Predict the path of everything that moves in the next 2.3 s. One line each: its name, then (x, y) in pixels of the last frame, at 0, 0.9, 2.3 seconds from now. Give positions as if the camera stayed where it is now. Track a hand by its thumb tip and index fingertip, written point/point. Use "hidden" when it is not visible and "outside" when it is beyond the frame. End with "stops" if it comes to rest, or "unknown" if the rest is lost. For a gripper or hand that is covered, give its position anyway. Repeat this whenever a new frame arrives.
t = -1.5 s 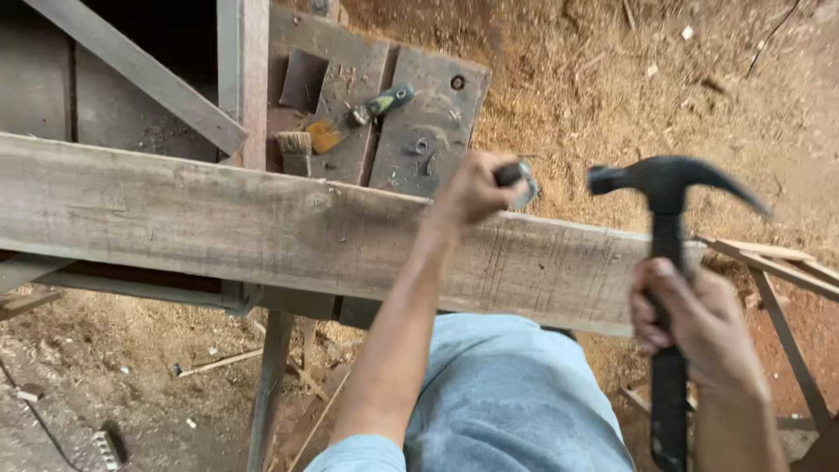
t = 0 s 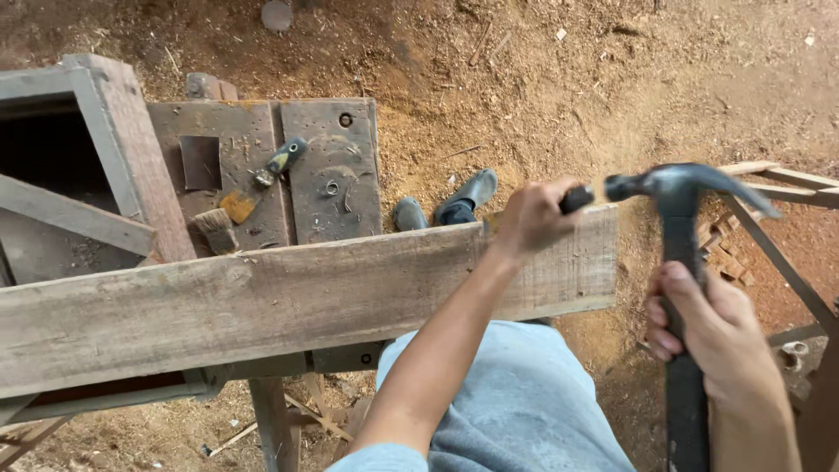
black claw hammer: (680, 256) (814, 294) (787, 261)
chisel with dark handle: (564, 202) (656, 189) (629, 210)
left hand: (574, 197)/(567, 207) (674, 177)/(670, 187) (650, 192)/(643, 198)
right hand: (668, 263)/(654, 282) (796, 298)/(762, 313) (783, 274)/(769, 298)

